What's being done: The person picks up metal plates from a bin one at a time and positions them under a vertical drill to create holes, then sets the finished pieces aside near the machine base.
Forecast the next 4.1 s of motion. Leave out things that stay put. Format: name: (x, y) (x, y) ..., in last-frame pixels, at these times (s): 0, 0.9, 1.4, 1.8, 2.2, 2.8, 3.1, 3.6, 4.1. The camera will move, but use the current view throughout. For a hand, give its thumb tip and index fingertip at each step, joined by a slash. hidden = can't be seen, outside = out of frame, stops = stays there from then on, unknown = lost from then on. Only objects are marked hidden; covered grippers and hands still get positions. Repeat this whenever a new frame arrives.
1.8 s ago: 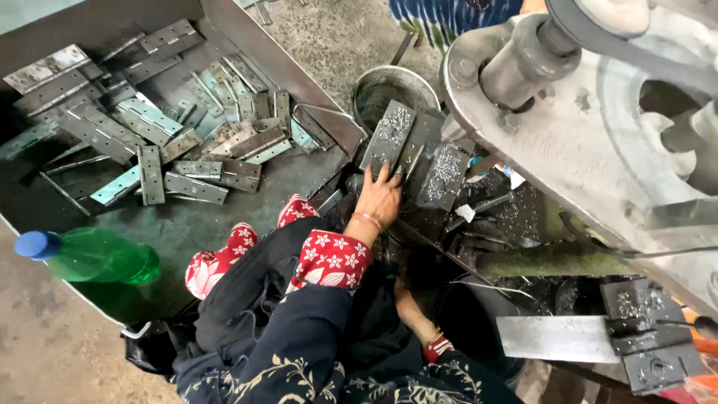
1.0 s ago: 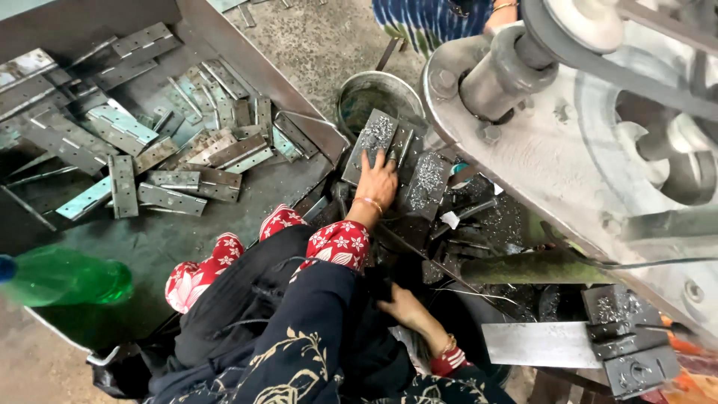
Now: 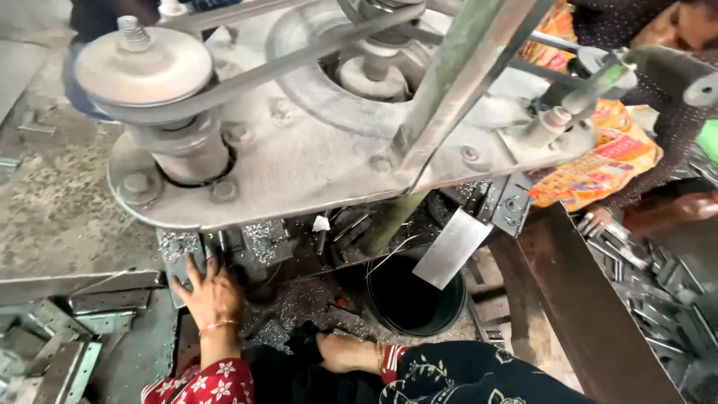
steel butt hinge: (222, 244) (216, 249) (234, 214) stops
dark brown steel hinge: (65, 371) (65, 371) (65, 371) (48, 374) (73, 340) (233, 270) (244, 270) (243, 276) (240, 282)
black wrapped lever handle: (305, 340) (313, 352) (323, 325) (330, 325) (330, 327) (321, 324) stops
left hand: (226, 281)/(222, 263) (225, 285)/(211, 264) (131, 366)/(111, 356) (132, 357)/(121, 341) (125, 343)/(103, 339) (282, 277)/(269, 260) (293, 295)/(272, 261) (281, 292)/(262, 267) (279, 293)/(270, 275)
right hand: (321, 362)/(323, 340) (325, 371)/(320, 352) (331, 346)/(332, 329) (339, 345)/(336, 330) (338, 348)/(337, 332) (332, 342)/(337, 325) (332, 345)/(333, 329) (333, 345)/(335, 327) (320, 316)/(325, 301)

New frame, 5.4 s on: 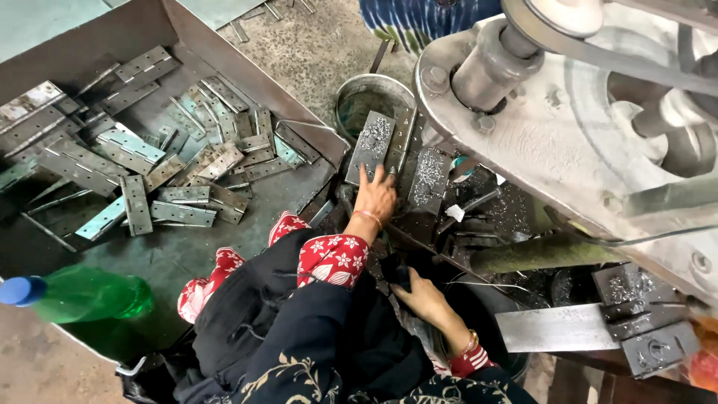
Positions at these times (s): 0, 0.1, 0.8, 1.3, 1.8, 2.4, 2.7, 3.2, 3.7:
dark brown steel hinge: (393, 168) (394, 168) (400, 156) (400, 149) (399, 140) (356, 159) (383, 165) (368, 182) (336, 199)
black wrapped lever handle: (395, 273) (391, 275) (384, 281) (382, 276) (384, 265) (379, 276) (412, 265) (395, 273) (423, 279)
left hand: (389, 198)/(388, 191) (388, 199)/(385, 193) (394, 192)/(390, 185) (392, 183)/(389, 177) (386, 176)/(383, 171) (351, 178)/(354, 164) (363, 202)/(362, 192) (345, 222)/(354, 204) (329, 191)/(326, 186)
right hand: (394, 287)/(408, 270) (392, 296)/(407, 275) (390, 301)/(400, 287) (393, 298)/(399, 281) (388, 290)/(398, 278) (360, 304)/(373, 291) (372, 287)/(385, 289) (366, 288)/(381, 286) (387, 246)/(391, 242)

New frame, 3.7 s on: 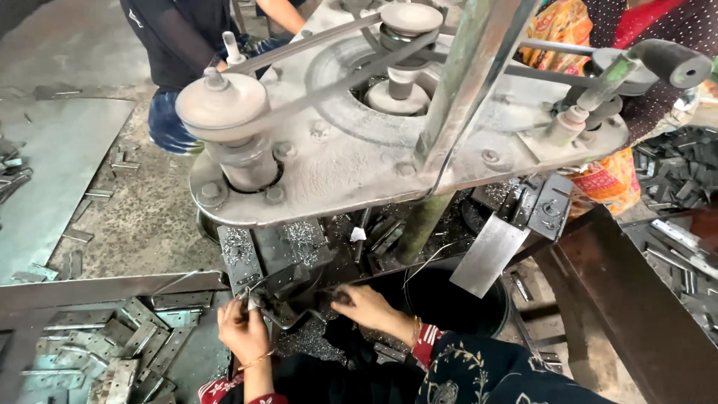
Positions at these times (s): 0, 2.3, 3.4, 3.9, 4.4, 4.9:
dark brown steel hinge: (264, 303) (306, 247) (294, 240) (289, 236) (287, 221) (288, 209)
black wrapped lever handle: (343, 334) (343, 334) (356, 334) (356, 338) stops
left hand: (253, 301)/(247, 298) (318, 287)/(309, 262) (310, 278)/(304, 269) (301, 264)/(296, 256) (299, 250)/(295, 246) (298, 237)/(293, 232)

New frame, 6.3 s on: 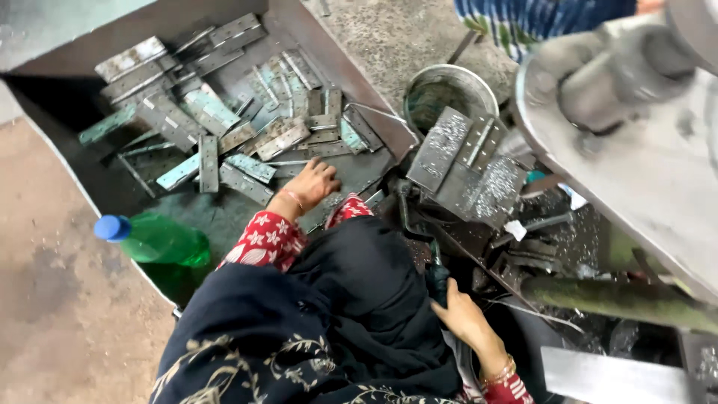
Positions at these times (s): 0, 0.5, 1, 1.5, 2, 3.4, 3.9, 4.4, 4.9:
tarnished brown steel hinge: (333, 180) (465, 194) (454, 189) (449, 184) (453, 174) (462, 165) (465, 153) (473, 146) (478, 135)
black wrapped lever handle: (438, 283) (433, 279) (428, 281) (427, 281) (426, 282) (424, 286) (425, 284) (429, 282) (421, 285)
left hand: (329, 189)/(337, 185) (435, 213)/(452, 209) (427, 219)/(433, 203) (422, 218)/(428, 206) (428, 213)/(430, 202) (447, 197)/(444, 184) (449, 185)/(447, 176) (453, 184)/(450, 174) (455, 174)/(454, 163)
right hand: (433, 303)/(451, 282) (425, 300)/(449, 278) (422, 301)/(445, 278) (421, 301)/(444, 280) (419, 301)/(442, 282) (421, 307)/(438, 283) (426, 309)/(443, 286) (424, 307)/(442, 283) (418, 310)/(434, 285)

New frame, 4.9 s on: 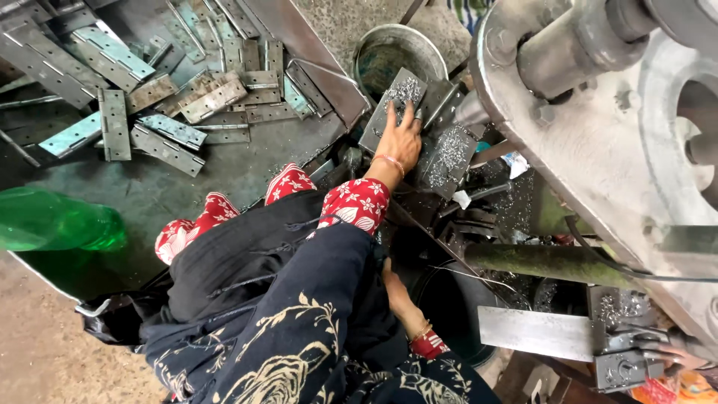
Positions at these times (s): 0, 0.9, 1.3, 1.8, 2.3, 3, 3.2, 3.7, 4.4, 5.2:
tarnished brown steel hinge: (440, 107) (433, 117) (416, 160) (416, 177) (444, 189) (410, 170) (414, 161) (417, 152) (429, 135) (430, 117)
black wrapped lever handle: (379, 258) (383, 260) (391, 252) (394, 254) (392, 263) (392, 263) (392, 263) (374, 264) (386, 266) (374, 274)
left hand: (415, 148)/(413, 135) (414, 159)/(406, 150) (390, 206)/(386, 196) (406, 202)/(409, 187) (413, 164)/(418, 158) (390, 207)/(398, 178) (388, 191)/(395, 179) (394, 180)/(395, 171) (410, 172)/(408, 165) (411, 150)/(408, 143)
right hand: (376, 283)/(391, 257) (382, 280)/(398, 256) (387, 272)/(404, 251) (397, 264)/(411, 248) (465, 215)/(477, 204) (405, 221)/(414, 199) (392, 268)/(409, 241) (366, 284)/(387, 259) (389, 285)/(398, 267) (369, 292)/(386, 266)

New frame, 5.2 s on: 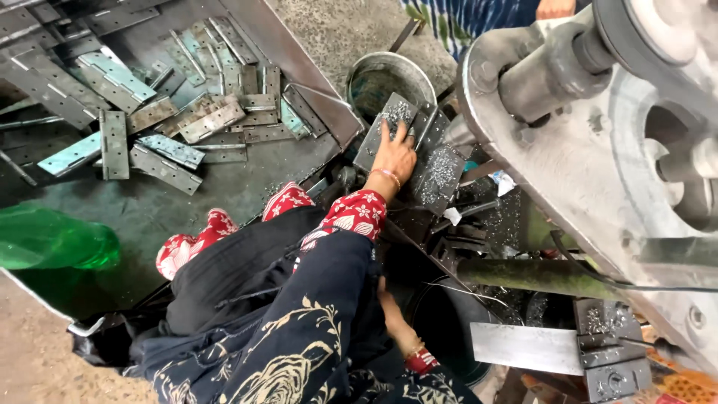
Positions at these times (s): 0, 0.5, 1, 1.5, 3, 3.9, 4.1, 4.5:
gray steel hinge: (166, 171) (166, 171) (166, 171) (166, 171) (245, 179) (408, 161) (430, 176) (426, 179)
black wrapped lever handle: (374, 282) (382, 268) (384, 271) (392, 266) (401, 267) (389, 264) stops
left hand: (409, 160)/(406, 154) (409, 161)/(407, 149) (414, 159)/(411, 149) (382, 152)/(387, 136) (241, 185)/(245, 159) (390, 161)/(401, 138) (404, 180)/(416, 158) (398, 210)/(401, 192)
right hand: (369, 299)/(385, 273) (381, 291)/(398, 266) (383, 297)/(394, 274) (388, 284)/(397, 264) (400, 286)/(415, 264) (382, 285)/(402, 268) (386, 283)/(405, 267) (387, 281)/(407, 263)

